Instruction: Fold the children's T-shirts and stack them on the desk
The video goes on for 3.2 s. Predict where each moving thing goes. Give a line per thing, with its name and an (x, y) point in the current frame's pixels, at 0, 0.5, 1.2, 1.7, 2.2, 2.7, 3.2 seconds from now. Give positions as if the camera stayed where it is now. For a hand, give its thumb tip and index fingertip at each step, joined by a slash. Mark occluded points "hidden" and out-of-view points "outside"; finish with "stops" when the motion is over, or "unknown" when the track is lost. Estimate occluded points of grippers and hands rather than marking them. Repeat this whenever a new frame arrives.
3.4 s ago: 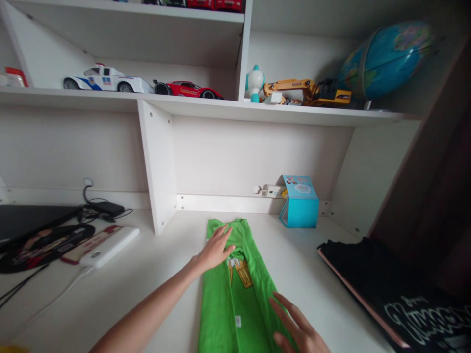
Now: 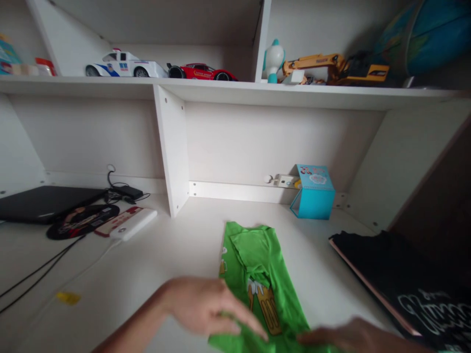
green T-shirt: (256, 292) (253, 256) (254, 254) (265, 254) (278, 270) (268, 279) (289, 288)
left hand: (232, 332)/(249, 333) (233, 223)/(233, 223) unknown
right hand: (317, 323)/(302, 299) (273, 228)/(269, 227) (272, 226)/(275, 225) (277, 276)/(263, 264) (296, 267)/(289, 256) (311, 298)/(308, 299) (318, 283)/(309, 276)

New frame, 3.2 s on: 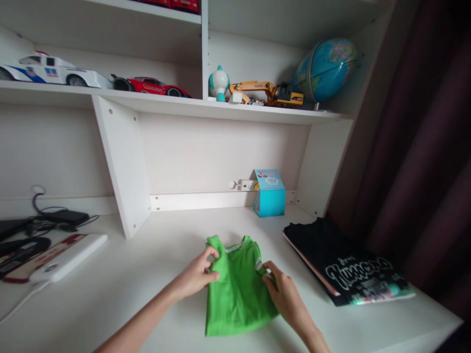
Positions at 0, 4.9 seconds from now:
green T-shirt: (238, 287) outside
left hand: (221, 275)/(218, 262) (223, 307)/(230, 307)
right hand: (268, 276)/(262, 271) (229, 321)/(213, 297)

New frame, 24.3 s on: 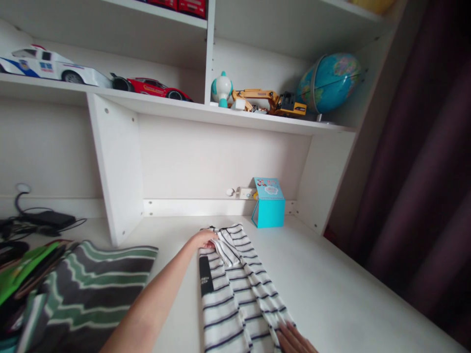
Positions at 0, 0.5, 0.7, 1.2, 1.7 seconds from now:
white T-shirt with black stripes: (237, 289) (236, 287) (234, 277) (234, 267) (236, 270)
left hand: (222, 237)/(217, 239) (217, 245)/(212, 245) (214, 241)/(212, 245) (211, 239)/(211, 242) (211, 238)/(211, 240)

